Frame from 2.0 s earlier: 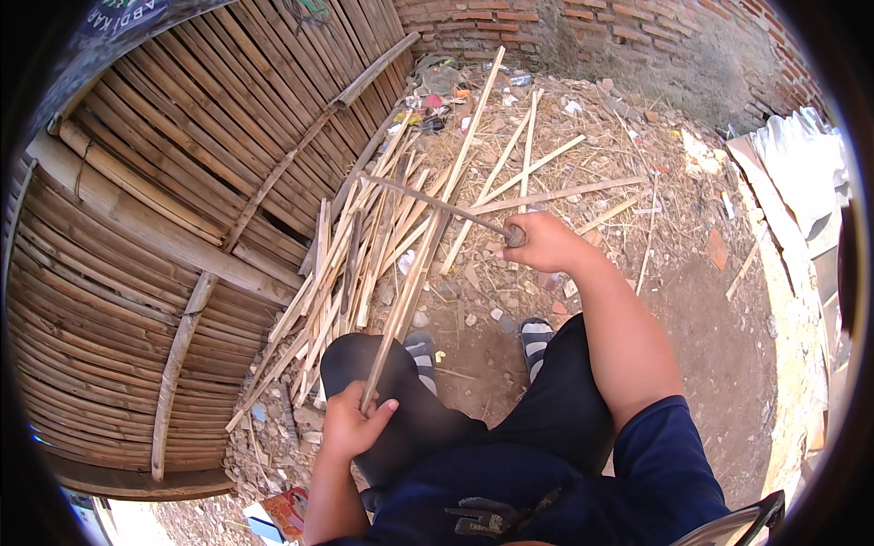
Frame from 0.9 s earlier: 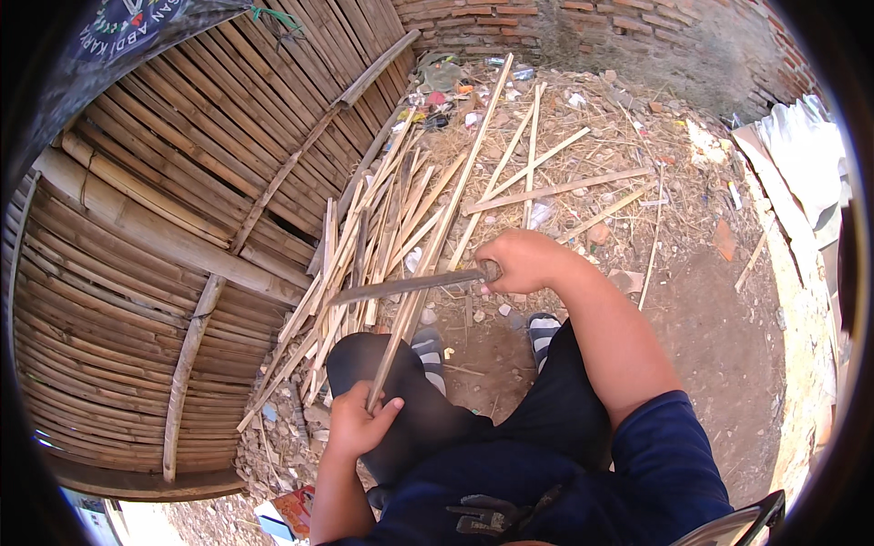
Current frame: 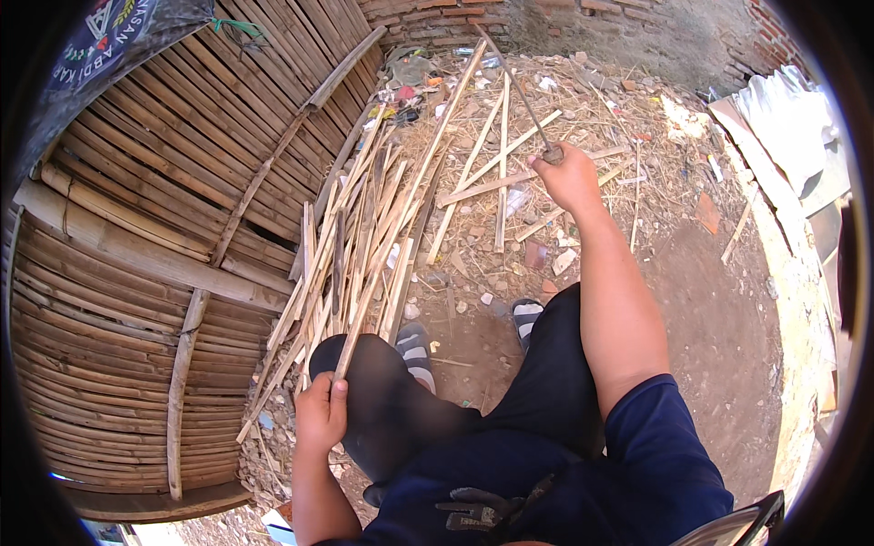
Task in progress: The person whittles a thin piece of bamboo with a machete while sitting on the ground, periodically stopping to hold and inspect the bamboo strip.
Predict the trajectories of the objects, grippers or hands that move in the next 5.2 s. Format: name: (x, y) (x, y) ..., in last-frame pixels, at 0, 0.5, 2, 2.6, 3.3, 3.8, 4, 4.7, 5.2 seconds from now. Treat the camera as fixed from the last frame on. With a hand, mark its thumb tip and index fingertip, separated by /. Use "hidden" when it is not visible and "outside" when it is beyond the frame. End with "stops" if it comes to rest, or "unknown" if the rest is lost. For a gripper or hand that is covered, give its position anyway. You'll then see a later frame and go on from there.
machete: (522, 98) (529, 90) (593, 87) (597, 84) (536, 98) (511, 96) (504, 95) (487, 106) (425, 123)
thin brownish bamboo strip: (410, 199) (382, 245) (441, 192) (520, 157) stops
long pale bamboo strip: hidden hidden hidden hidden (291, 254) (291, 254) (291, 254) (294, 249) (267, 274)
left hand: (341, 380)/(340, 384) (333, 302)/(319, 311) (390, 257)/(375, 270) (342, 282)/(331, 275) (357, 359)/(341, 352) (350, 366)/(334, 359) (340, 364)/(318, 351) (323, 343)/(313, 350) (255, 407)/(245, 418)
right hand: (533, 160)/(549, 152) (534, 153)/(549, 152) (563, 137)/(574, 141) (568, 141)/(580, 152) (527, 159)/(540, 164) (508, 156)/(519, 161) (504, 159)/(515, 164) (489, 171)/(503, 173) (452, 190)/(469, 185)

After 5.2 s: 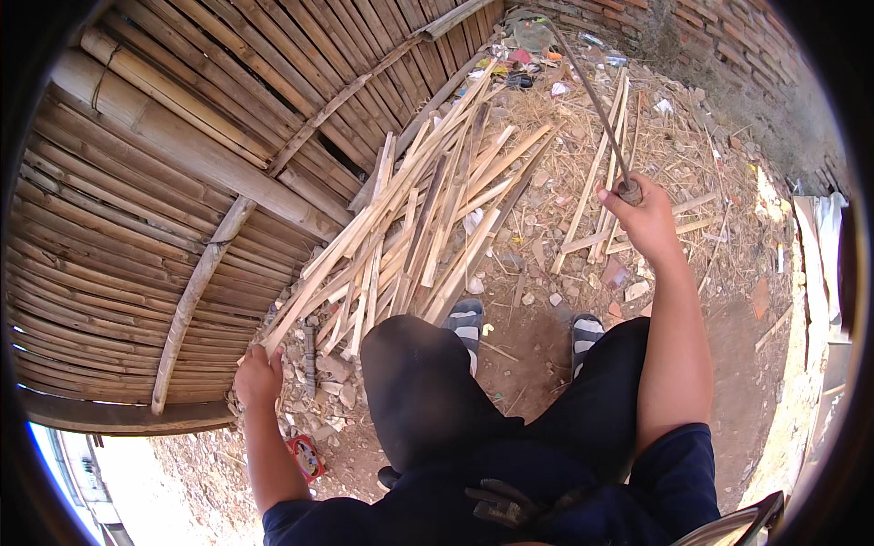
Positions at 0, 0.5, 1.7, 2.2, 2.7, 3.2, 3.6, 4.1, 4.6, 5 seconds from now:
machete: (595, 109) (464, 262) (469, 291) (474, 256) (551, 165) (573, 157) (472, 323) (511, 247) (588, 160) (586, 164)
long pale bamboo strip: (369, 218) (600, 221) (681, 259) (662, 260) (695, 285) (684, 277) (679, 276) (689, 274) (696, 275) (696, 277)
left hand: (279, 350)/(264, 358) (385, 365)/(371, 375) (425, 371)/(409, 375) (423, 367)/(410, 375) (422, 398)/(400, 402) (423, 394)/(400, 405) (423, 390)/(399, 401) (424, 389)/(402, 400) (428, 393)/(402, 396) (427, 397)/(402, 394)
right hand: (602, 194)/(615, 194) (553, 288)/(559, 262) (552, 297)/(559, 274) (555, 288)/(557, 265) (589, 243)/(599, 224) (601, 241)/(610, 218) (551, 325)/(558, 291) (581, 286)/(587, 255) (622, 237)/(632, 211) (626, 241)/(636, 220)

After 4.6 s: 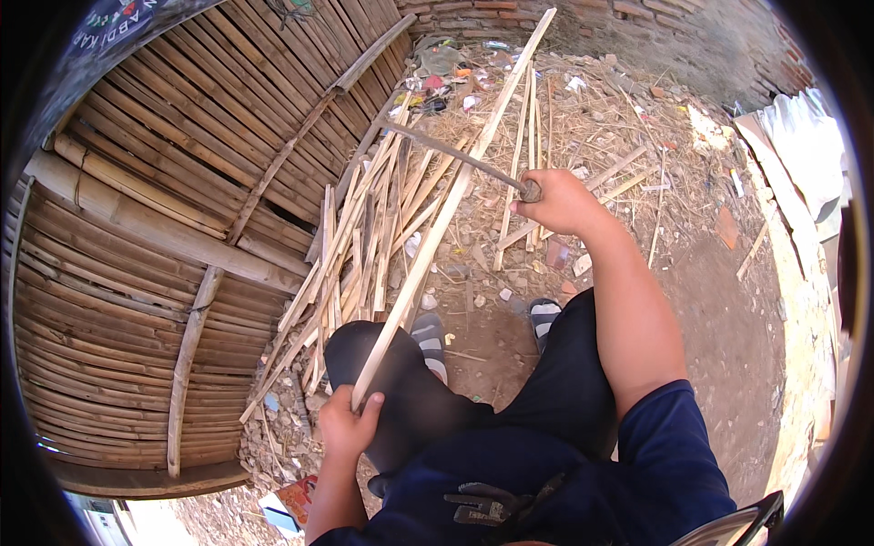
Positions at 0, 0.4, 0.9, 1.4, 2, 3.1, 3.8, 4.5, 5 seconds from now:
machete: (462, 157) (459, 162) (459, 162) (433, 233) (421, 276) (434, 215) (418, 258) (414, 259) (466, 157)
long pale bamboo strip: (452, 201) (457, 202) (456, 190) (468, 206) (452, 200) (454, 199) (429, 183) (453, 199) (459, 213)
right hand: (512, 213)/(522, 187) (516, 215)/(527, 193) (512, 216)/(521, 195) (509, 246)/(513, 220) (498, 274)/(495, 245) (505, 246)/(511, 221) (497, 269)/(496, 241) (494, 271)/(494, 247) (516, 214)/(523, 192)

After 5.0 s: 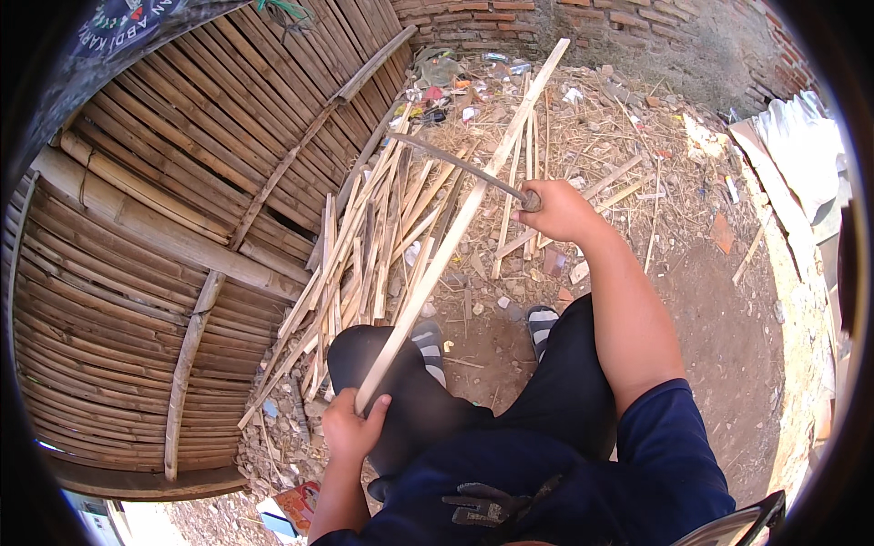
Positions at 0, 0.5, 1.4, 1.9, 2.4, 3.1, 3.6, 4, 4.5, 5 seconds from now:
machete: (467, 167) (452, 192) (517, 144) (428, 253) (419, 268) (423, 245) (523, 120) (411, 289) (455, 193) (473, 159)
long pale bamboo strip: (460, 221) (455, 211) (464, 215) (461, 202) (460, 208) (457, 210) (462, 208) (455, 213) stops
right hand: (515, 222)/(522, 201) (515, 235)/(519, 215) (533, 205)/(545, 186) (504, 271)/(505, 245) (496, 286)/(493, 258) (498, 271)/(500, 245) (541, 196)/(552, 183) (490, 285)/(491, 260) (515, 239)/(522, 217) (511, 224)/(520, 203)

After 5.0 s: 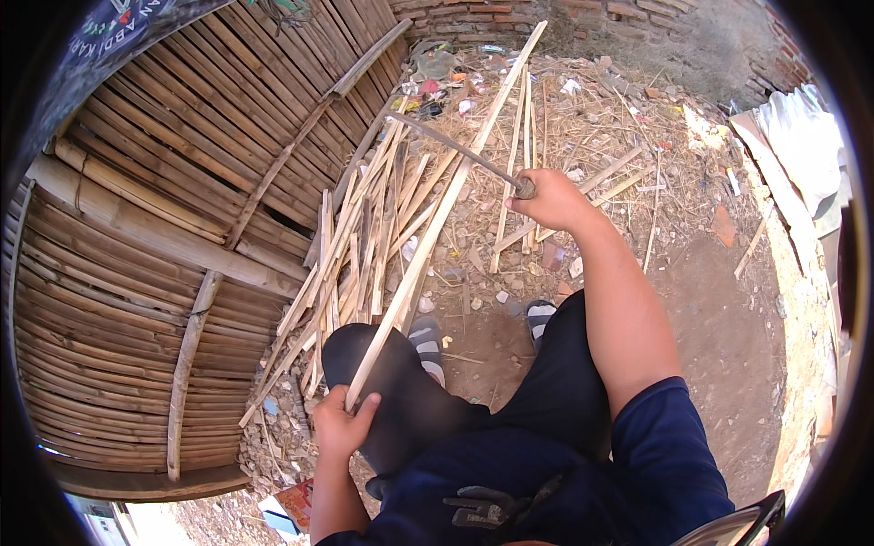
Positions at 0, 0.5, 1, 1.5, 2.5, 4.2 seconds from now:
machete: (464, 153) (387, 311) (412, 221) (446, 172) (409, 264) (493, 128)
long pale bamboo strip: (444, 209) (443, 215) (443, 209) (440, 214) (447, 200) (433, 234)
left hand: (376, 397)/(358, 405) (373, 397)/(356, 406) (376, 396)/(359, 405) (377, 399)/(359, 406) (373, 399)/(358, 407) (337, 447)/(320, 451)
right hand: (505, 219)/(513, 197) (463, 296)/(460, 273) (479, 258)/(485, 234) (495, 225)/(505, 203) (488, 278)/(487, 250) (529, 192)/(542, 182)

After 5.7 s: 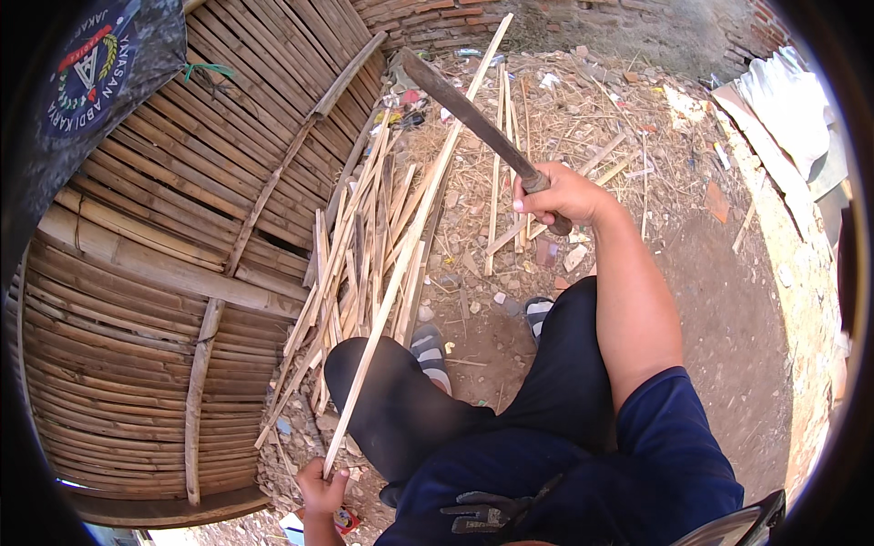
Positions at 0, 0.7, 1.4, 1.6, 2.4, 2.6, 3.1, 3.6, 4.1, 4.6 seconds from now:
machete: (478, 123) (489, 115) (497, 94) (477, 113) (491, 105) (496, 101) (499, 97) (493, 104) (505, 94) (503, 95)
right hand: (516, 206)/(524, 200) (523, 190)/(529, 178) (522, 173)/(531, 165) (522, 181)/(531, 170) (522, 179)/(533, 173) (524, 179)/(534, 171) (526, 177)/(534, 171) (523, 182)/(532, 177) (528, 177)/(536, 170) (528, 176)/(536, 170)

